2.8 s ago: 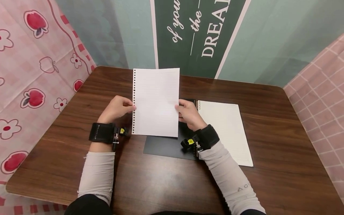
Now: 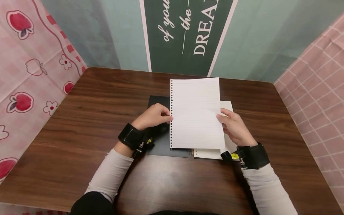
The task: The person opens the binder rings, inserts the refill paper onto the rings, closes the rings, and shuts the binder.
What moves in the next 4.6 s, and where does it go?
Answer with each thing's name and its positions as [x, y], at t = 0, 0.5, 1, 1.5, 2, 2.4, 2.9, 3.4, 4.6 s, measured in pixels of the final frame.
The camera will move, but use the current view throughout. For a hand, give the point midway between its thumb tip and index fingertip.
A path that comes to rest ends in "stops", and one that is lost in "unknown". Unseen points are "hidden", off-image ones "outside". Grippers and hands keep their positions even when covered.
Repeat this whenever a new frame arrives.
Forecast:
white punched refill paper: [196, 113] [206, 115] [213, 120] [219, 123] [219, 123] [218, 124] [217, 124] [216, 125] [215, 127]
left hand: [174, 121] [183, 122] [191, 125] [197, 128] [199, 129] [199, 128] [199, 129] [199, 129] [195, 106]
right hand: [220, 113] [230, 114] [237, 120] [243, 123] [243, 124] [244, 121] [238, 117] [219, 127] [219, 134]

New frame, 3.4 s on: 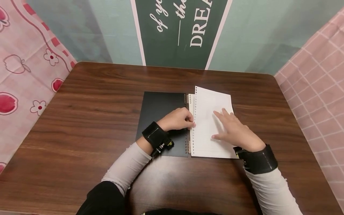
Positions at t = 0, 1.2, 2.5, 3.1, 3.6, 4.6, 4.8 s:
left hand: [196, 127] [192, 103] [198, 108] [200, 130] [197, 152] [202, 135] [198, 108]
right hand: [217, 124] [217, 131] unknown

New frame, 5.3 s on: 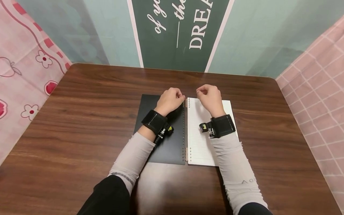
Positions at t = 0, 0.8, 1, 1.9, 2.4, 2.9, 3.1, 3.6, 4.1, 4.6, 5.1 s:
left hand: [187, 98] [185, 99] [185, 99] [187, 98] [187, 99] [185, 103] [186, 106] stops
right hand: [202, 90] [195, 99] [194, 99] [194, 100] [193, 100] [196, 104] [195, 107] stops

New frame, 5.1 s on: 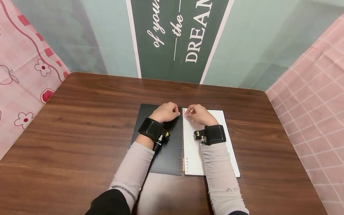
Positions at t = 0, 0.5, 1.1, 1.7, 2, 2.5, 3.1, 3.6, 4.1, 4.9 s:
left hand: [181, 115] [175, 118] [173, 134] [179, 151] [180, 155] [181, 158] [183, 159] [186, 159] [186, 159] [185, 167]
right hand: [191, 116] [195, 119] [204, 133] [202, 151] [199, 155] [196, 159] [196, 159] [194, 159] [193, 158] [196, 170]

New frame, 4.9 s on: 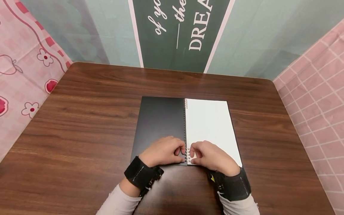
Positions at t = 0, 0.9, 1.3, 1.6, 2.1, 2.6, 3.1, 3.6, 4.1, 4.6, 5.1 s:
left hand: [186, 159] [187, 160] [187, 160] [180, 164] [150, 159] [142, 148] [144, 150] [147, 152] [150, 150] [141, 153] [141, 152]
right hand: [198, 161] [196, 162] [196, 162] [197, 160] [199, 150] [209, 128] [214, 121] [216, 125] stops

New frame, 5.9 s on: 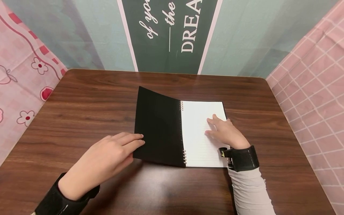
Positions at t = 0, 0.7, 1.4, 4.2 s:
black ring binder: [182, 131] [186, 130] [195, 130] [206, 127]
left hand: [139, 150] [153, 153] [173, 146] [233, 160]
right hand: [211, 126] [211, 126] [212, 126] [223, 122]

